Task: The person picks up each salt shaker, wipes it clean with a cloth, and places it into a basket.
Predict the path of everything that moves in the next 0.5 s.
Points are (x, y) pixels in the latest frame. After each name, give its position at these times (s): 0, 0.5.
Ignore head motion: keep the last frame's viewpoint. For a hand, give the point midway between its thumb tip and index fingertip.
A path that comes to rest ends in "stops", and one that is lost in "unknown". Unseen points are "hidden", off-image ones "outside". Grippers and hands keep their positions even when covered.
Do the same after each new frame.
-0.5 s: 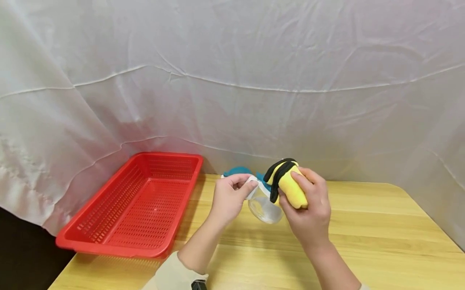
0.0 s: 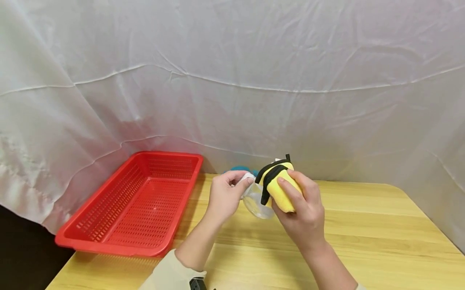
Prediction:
clear salt shaker with teal lid: (261, 198) (263, 187)
yellow cloth with black trim: (279, 184) (298, 179)
left hand: (254, 178) (247, 170)
right hand: (280, 188) (299, 177)

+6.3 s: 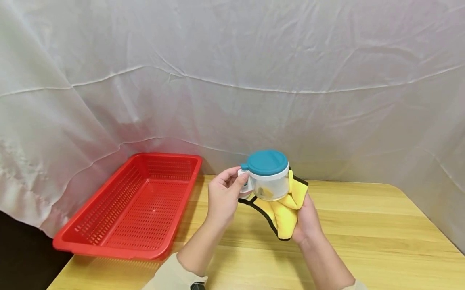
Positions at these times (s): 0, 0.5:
yellow cloth with black trim: (286, 207) (265, 223)
right hand: (291, 181) (270, 193)

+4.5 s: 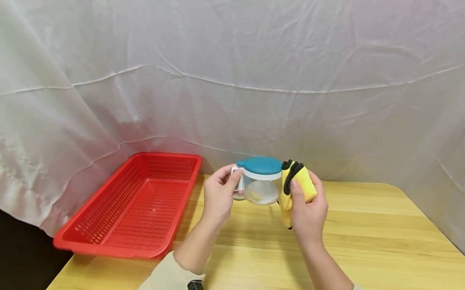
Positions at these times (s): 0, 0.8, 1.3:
clear salt shaker with teal lid: (262, 180) (246, 171) (242, 166)
yellow cloth with black trim: (296, 186) (254, 206) (292, 205)
left hand: (243, 168) (230, 163) (224, 161)
right hand: (299, 176) (253, 208) (291, 193)

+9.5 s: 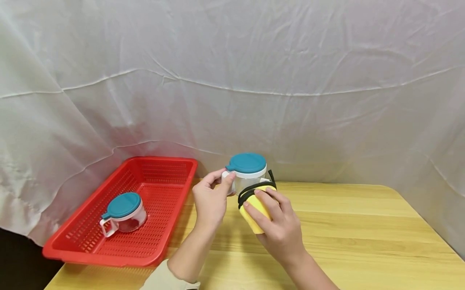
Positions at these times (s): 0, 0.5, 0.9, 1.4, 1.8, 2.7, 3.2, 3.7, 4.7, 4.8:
yellow cloth with black trim: (256, 205) (260, 203) (250, 210) (261, 204) (251, 210) (260, 203) (259, 205) (262, 202) (268, 201) (263, 203)
right hand: (253, 207) (256, 201) (247, 210) (256, 202) (248, 208) (257, 203) (255, 207) (258, 204) (264, 201) (261, 203)

